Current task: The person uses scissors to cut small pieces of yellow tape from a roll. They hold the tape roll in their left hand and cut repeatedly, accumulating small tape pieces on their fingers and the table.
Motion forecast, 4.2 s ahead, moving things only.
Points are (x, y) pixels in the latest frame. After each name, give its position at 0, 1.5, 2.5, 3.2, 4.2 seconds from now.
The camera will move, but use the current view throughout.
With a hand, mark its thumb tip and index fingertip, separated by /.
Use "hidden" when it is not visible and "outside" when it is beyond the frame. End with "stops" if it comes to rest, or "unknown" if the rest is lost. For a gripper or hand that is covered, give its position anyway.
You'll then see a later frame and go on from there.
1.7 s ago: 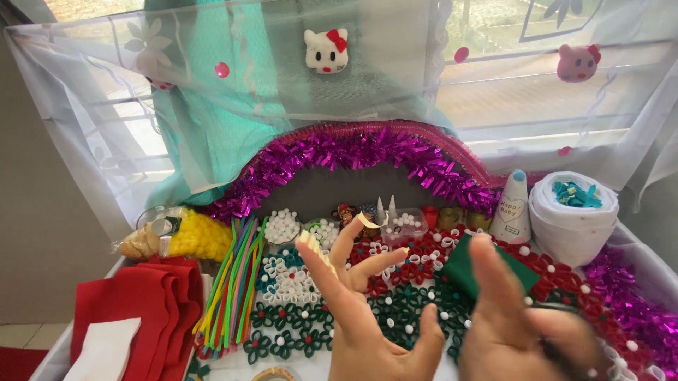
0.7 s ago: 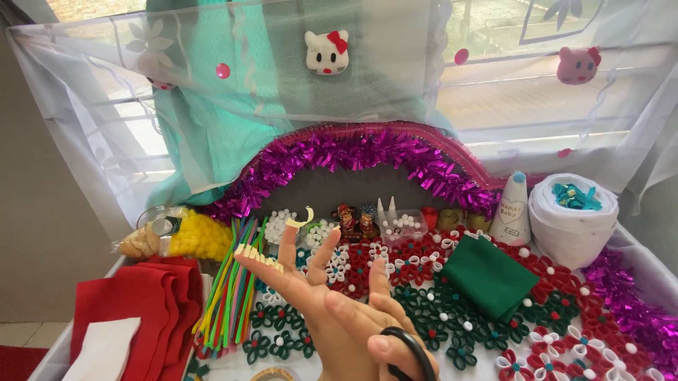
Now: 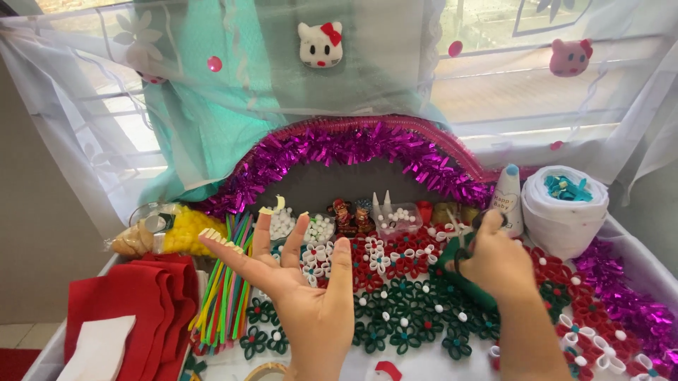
black-handled scissors: (462, 241) (413, 344) (646, 204) (524, 302) (548, 330)
green cloth: (460, 269) (350, 285) (562, 178) stops
strip of yellow tape: (275, 206) (270, 209) (304, 200) (393, 236) (379, 231)
row of small yellow tape pieces: (222, 240) (231, 247) (228, 231) (292, 235) (308, 260)
left hand: (340, 240)/(208, 239) (336, 248)/(216, 243) (335, 255)/(217, 228) (388, 332)/(281, 223) (426, 292)/(291, 241)
right hand: (449, 266)/(485, 227) (365, 317)/(351, 305) (610, 190)/(664, 210) (439, 305)/(485, 266) (452, 311)/(516, 292)

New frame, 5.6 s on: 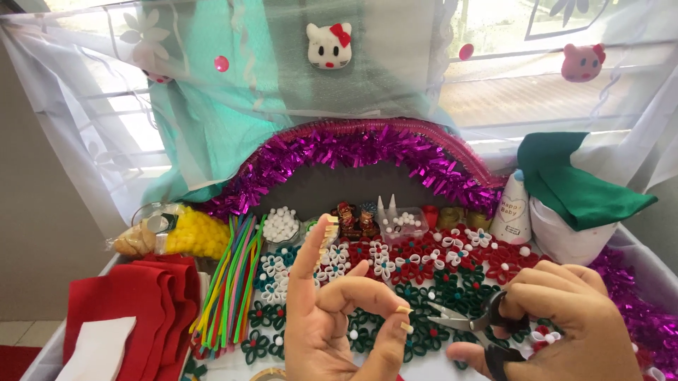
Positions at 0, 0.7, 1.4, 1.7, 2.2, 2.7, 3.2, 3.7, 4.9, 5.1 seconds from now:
black-handled scissors: (482, 326) (482, 328) (483, 326) (483, 324) (487, 368) outside outside (508, 356) (486, 329) (485, 330)
strip of yellow tape: (405, 315) (426, 317) (429, 314) (427, 313) (396, 289) (404, 298) (410, 301) (404, 301) (433, 315) (433, 315)
row of small yellow tape pieces: (328, 235) (348, 244) (350, 245) (347, 246) (322, 240) (330, 241) (347, 236) (322, 235) (351, 241) (352, 243)
left hand: (401, 303)/(319, 218) (422, 308)/(355, 228) (420, 301)/(349, 225) (418, 303)/(346, 225) (410, 299)/(316, 223) (431, 334)/(325, 228) (425, 333)/(349, 217) (402, 296)/(320, 219) (428, 313)/(348, 225) (430, 314)/(352, 222)
right hand: (447, 354)/(516, 337) (448, 352)/(535, 344) (449, 346)/(537, 344) (455, 336)/(536, 343) outside/(535, 368) outside outside/(457, 374) outside/(523, 374) (461, 366)/(521, 345) (462, 363)/(540, 346)

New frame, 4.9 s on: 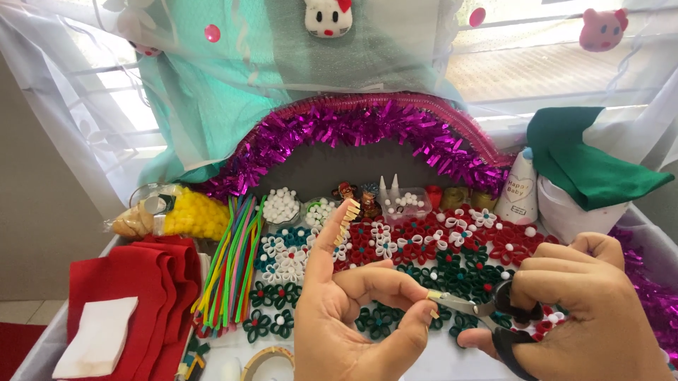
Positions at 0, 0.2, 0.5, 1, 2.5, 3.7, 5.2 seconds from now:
black-handled scissors: (487, 310) (487, 310) (492, 312) (490, 308) (440, 366) (505, 309) (508, 310)
strip of yellow tape: (433, 296) (434, 297) (436, 298) (436, 294) (407, 240) (432, 288) (450, 300)
row of small yellow tape pieces: (347, 220) (349, 222) (351, 224) (349, 221) (328, 213) (329, 210) (365, 221)
left hand: (428, 294)/(345, 203) (430, 295)/(350, 200) (432, 297)/(351, 202) (429, 293)/(353, 202) (429, 338)/(325, 193) (432, 283)/(320, 190) (445, 301)/(369, 201)
right hand: (461, 346)/(523, 326) (462, 343)/(544, 327) (467, 346)/(553, 324) (466, 331)/(563, 321) (439, 380)/outside (473, 344)/(547, 317) (483, 333)/(582, 323)

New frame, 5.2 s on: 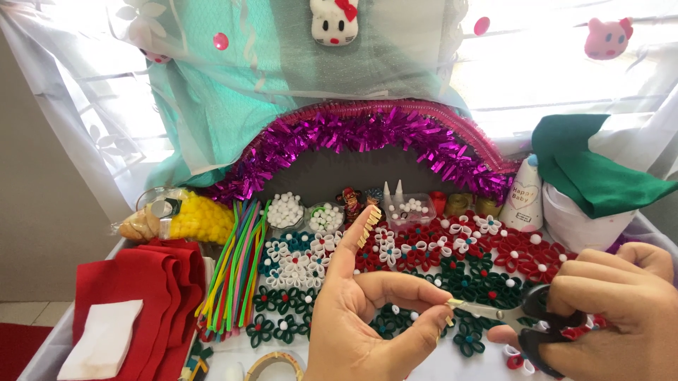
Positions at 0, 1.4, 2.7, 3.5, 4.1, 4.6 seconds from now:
black-handled scissors: (511, 316) (467, 368) (501, 324) (509, 330) (508, 327) (479, 378)
strip of yellow tape: (452, 305) (424, 268) (449, 313) (453, 317) (452, 315) (421, 262)
row of small yellow tape pieces: (369, 225) (343, 215) (366, 221) (371, 222) (371, 222) (334, 217)
left hand: (447, 305)/(373, 206) (428, 295)/(341, 197) (447, 306)/(361, 198) (445, 312)/(367, 200) (448, 319)/(370, 200) (420, 281)/(329, 199)
right hand: (486, 338)/(585, 330) outside/(481, 375) (483, 361)/(562, 332) (488, 361)/(580, 338) (490, 357)/(584, 337) outside/(530, 375)

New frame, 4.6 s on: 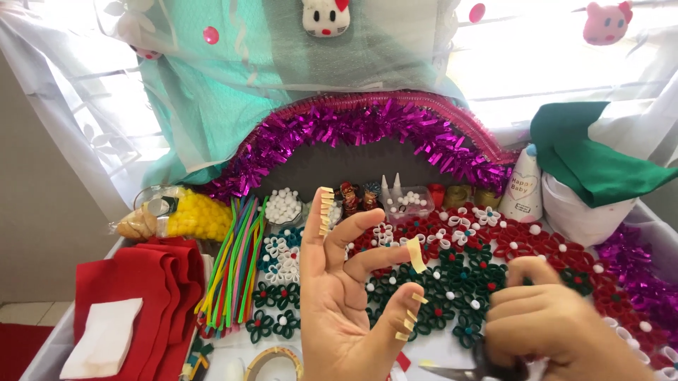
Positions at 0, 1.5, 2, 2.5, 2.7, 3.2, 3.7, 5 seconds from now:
black-handled scissors: (477, 371) (501, 367) (497, 315) (495, 314) (496, 313) (471, 369) (451, 369) (487, 351)
strip of yellow tape: (415, 255) (423, 287) (439, 306) (442, 307) (443, 305) (407, 253) (413, 258) (395, 225)
row of small yellow tape pieces: (326, 211) (333, 214) (345, 214) (353, 214) (356, 214) (322, 213) (327, 213) hidden
left hand: (415, 274)/(321, 192) (424, 289)/(329, 192) (432, 305)/(339, 192) (438, 307)/(346, 193) (438, 308)/(349, 194) (409, 276)/(317, 193) (419, 282)/(321, 192) (411, 355)/(416, 329)
right hand: (502, 375)/(528, 367) outside (473, 338)/(548, 314) (475, 342)/(560, 314) (476, 340)/(562, 315) (486, 369)/(508, 363) outside/(487, 368) (486, 369)/(543, 340)

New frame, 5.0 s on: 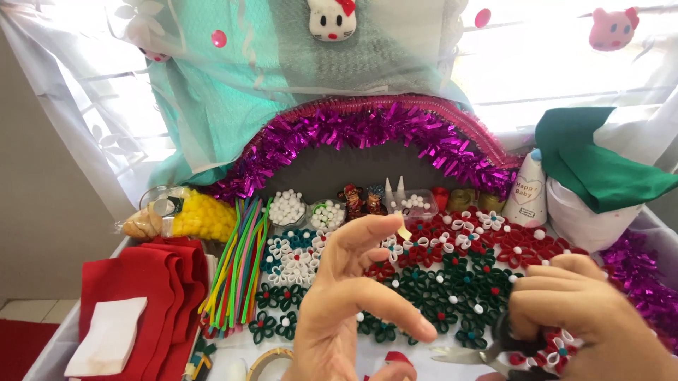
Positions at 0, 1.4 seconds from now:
strip of yellow tape: (403, 228) (416, 255)
left hand: (419, 357)/(423, 331) (327, 328)/(280, 211)
right hand: (492, 373)/(549, 344) (504, 380)/(489, 371)

